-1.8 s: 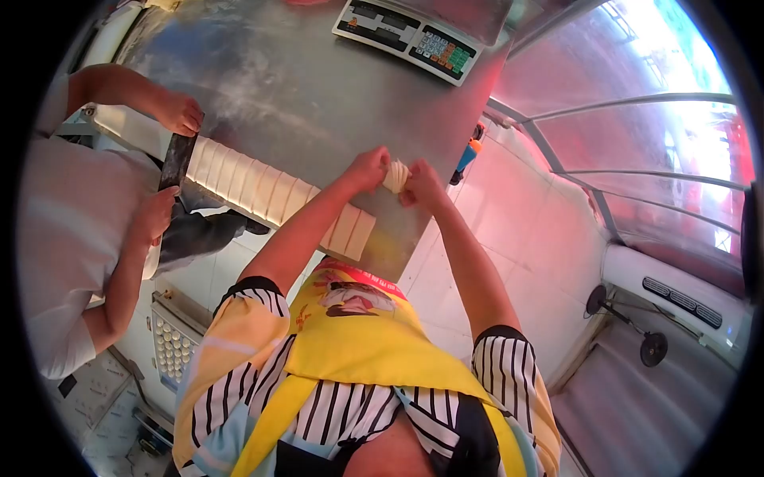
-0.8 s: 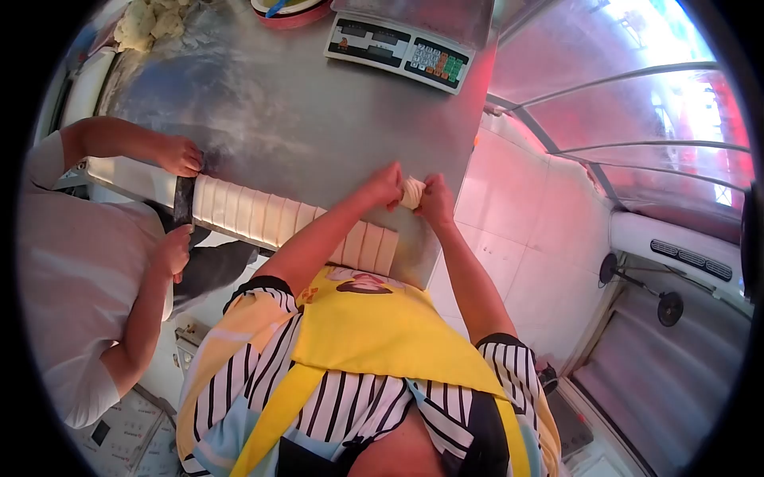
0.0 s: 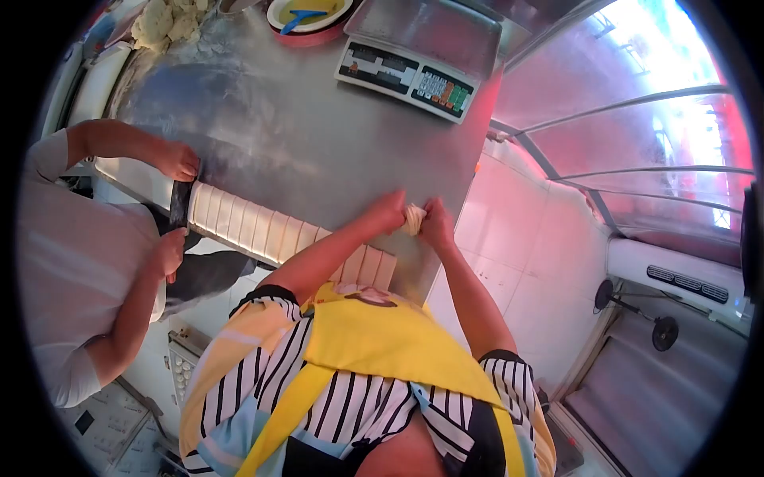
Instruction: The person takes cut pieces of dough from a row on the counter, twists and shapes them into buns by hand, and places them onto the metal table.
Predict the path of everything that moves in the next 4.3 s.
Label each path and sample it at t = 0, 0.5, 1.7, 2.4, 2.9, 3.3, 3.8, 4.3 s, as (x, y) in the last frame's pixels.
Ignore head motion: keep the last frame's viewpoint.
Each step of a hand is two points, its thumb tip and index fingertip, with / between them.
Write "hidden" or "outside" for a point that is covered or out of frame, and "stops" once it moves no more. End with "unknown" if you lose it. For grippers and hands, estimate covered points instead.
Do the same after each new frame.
twisted dough bun: (413, 219) (432, 174) stops
dough piece: (384, 272) (384, 272) (411, 254) (421, 253) (424, 244) (416, 219) stops
left hand: (405, 217)/(400, 205) (422, 166)/(418, 155) (403, 244)/(411, 248) (407, 254)/(412, 248) (419, 239)/(418, 230) (413, 214)/(414, 207) (413, 216)/(414, 210) (413, 222)/(408, 220)
right hand: (424, 216)/(429, 209) (440, 176)/(445, 169) (422, 275)/(425, 261) (426, 272)/(427, 256) (431, 227)/(424, 235) (426, 220)/(423, 223) (429, 221)/(431, 219) (428, 220)/(432, 221)

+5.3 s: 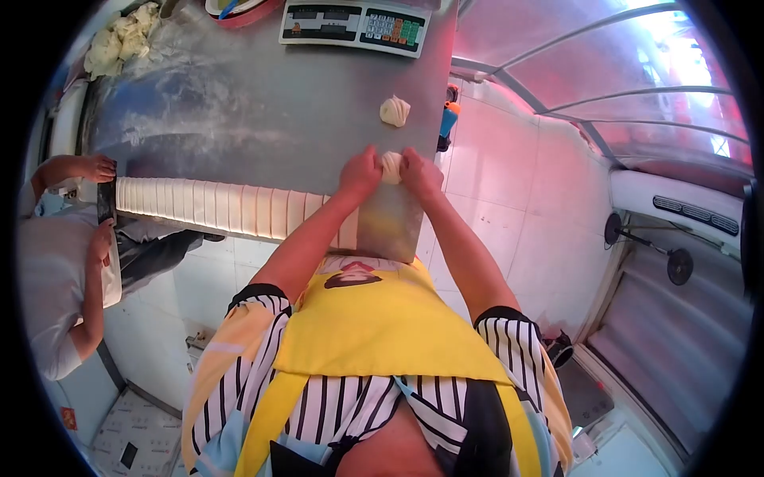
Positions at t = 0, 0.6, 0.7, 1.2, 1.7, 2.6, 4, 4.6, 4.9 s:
dough piece: (390, 168) (365, 104) stops
dough piece: (349, 231) (349, 231) (349, 231) (351, 229) (378, 196) (381, 196) (383, 181) stops
left hand: (380, 160)/(373, 157) (356, 99)/(353, 96) (355, 103)/(353, 93) (354, 130)/(348, 101) (342, 189)/(363, 195) (370, 196)/(374, 190) (374, 172)/(373, 163) (374, 176)/(370, 172) (374, 180)/(368, 175)
right hand: (404, 161)/(408, 158) (385, 166)/(387, 161) (381, 185)/(383, 178) (352, 224)/(350, 203) (385, 205)/(387, 189) (388, 224)/(384, 204) (390, 181)/(392, 178) (392, 180)/(395, 176) (393, 179)/(399, 176)

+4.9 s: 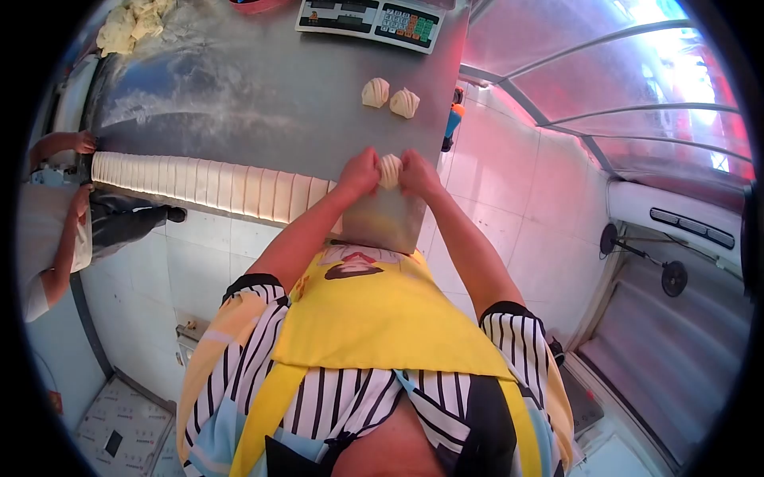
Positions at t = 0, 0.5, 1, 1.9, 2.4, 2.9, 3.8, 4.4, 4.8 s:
dough piece: (389, 172) (343, 112) (346, 85) stops
dough piece: (337, 224) (337, 224) (333, 211) (384, 179) (384, 172) (384, 174) (376, 169) (375, 170) (312, 107)
left hand: (380, 168)/(375, 164) (333, 110)/(333, 111) (337, 115)/(344, 114) (373, 168)/(375, 173) (373, 180)/(375, 172) (366, 172)/(362, 155) (367, 168)/(367, 164) (364, 167)/(360, 161) (303, 110)/(301, 102)
right hand: (400, 169)/(405, 166) (381, 154)/(385, 152) (336, 217)/(334, 190) (396, 188)/(396, 175) (389, 180)/(385, 166) (382, 158)/(372, 163) (382, 168)/(382, 163) (386, 169)/(388, 161) (369, 157)/(366, 157)

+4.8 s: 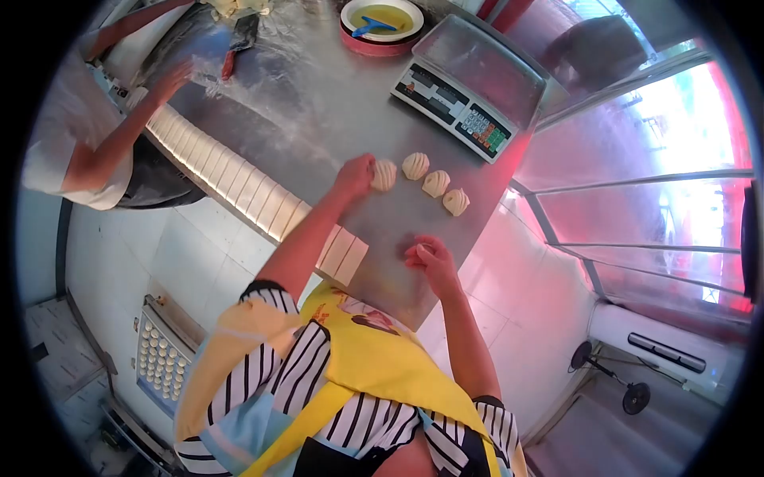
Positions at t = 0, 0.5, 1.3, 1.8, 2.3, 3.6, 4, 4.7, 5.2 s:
dough piece: (382, 174) (391, 152) stops
dough piece: (351, 262) (349, 262) (413, 267) (407, 263) (401, 257) (413, 248) (408, 256) (408, 253) (403, 244)
left hand: (373, 174)/(374, 165) (361, 157)/(365, 143) (406, 254)/(412, 253) (403, 250)/(405, 251) (396, 244)/(400, 247) (409, 246)/(410, 240) (403, 248)/(404, 239) (402, 249)/(398, 245) (390, 232)/(390, 228)
right hand: (420, 244)/(416, 241) (354, 248)/(364, 232) (419, 266)/(422, 256) (410, 271)/(416, 254) (416, 266)/(422, 247) (424, 244)/(414, 250) (412, 262)/(415, 253) (419, 256)/(422, 251) (411, 248)/(414, 248)

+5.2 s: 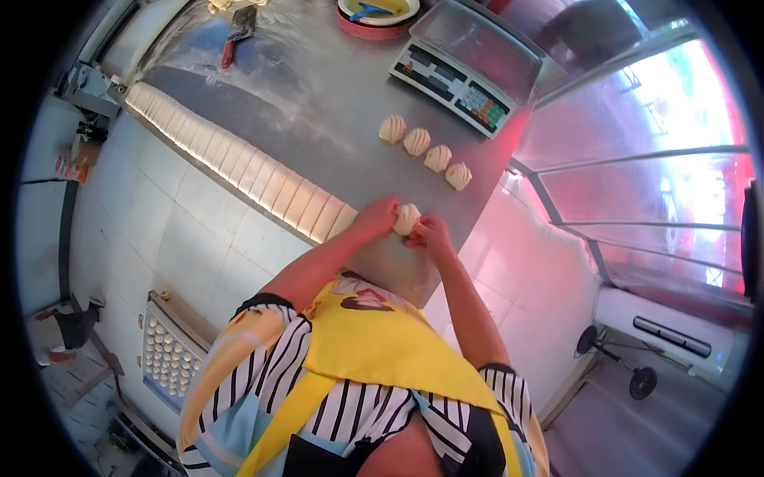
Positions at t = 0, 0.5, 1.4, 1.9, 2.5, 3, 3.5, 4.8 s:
dough piece: (407, 218) (368, 115) stops
dough piece: (341, 223) (341, 223) (393, 214) (406, 242) (412, 241) (422, 235) (416, 238) (441, 208)
left hand: (394, 206)/(393, 203) (355, 114)/(360, 108) (379, 203)/(386, 207) (399, 226)/(398, 218) (405, 243)/(407, 235) (418, 237)/(419, 229) (412, 232)/(410, 225) (435, 200)/(429, 196)
right hand: (415, 222)/(418, 222) (360, 214)/(367, 210) (394, 228)/(405, 208) (408, 249)/(407, 238) (416, 225)/(405, 225) (435, 220)/(419, 225) (423, 244)/(424, 235) (445, 214)/(448, 214)

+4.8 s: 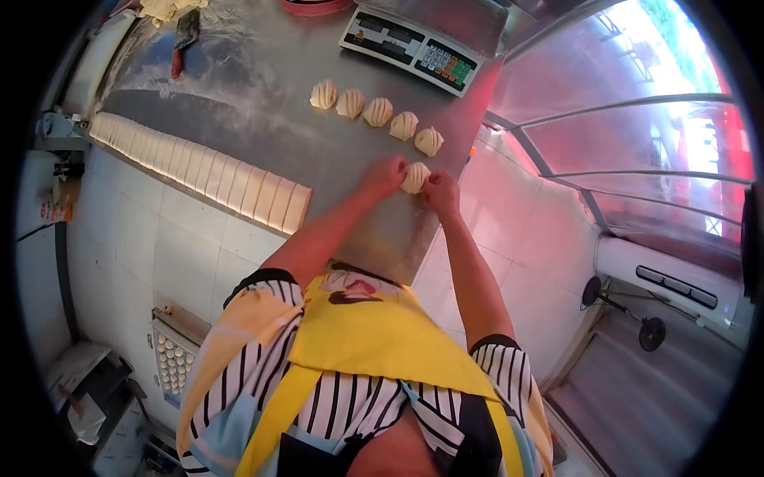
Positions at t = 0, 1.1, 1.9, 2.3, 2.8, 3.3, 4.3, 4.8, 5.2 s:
dough piece: (296, 210) (333, 195) (396, 219) (392, 218) (394, 223) (385, 211) (380, 219) (389, 157) (378, 157)
left hand: (406, 171)/(400, 167) (283, 179)/(314, 187) (385, 213)/(386, 211) (381, 211)/(383, 206) (392, 225)/(382, 215) (381, 213)/(379, 208) (370, 216)/(366, 208) (381, 156)/(378, 150) (299, 135)/(298, 124)
right hand: (420, 184)/(423, 183) (336, 202)/(343, 184) (405, 229)/(408, 216) (401, 234)/(400, 214) (397, 198)/(388, 209) (395, 206)/(389, 213) (393, 216)/(395, 210) (412, 219)/(411, 217) (313, 200)/(323, 186)

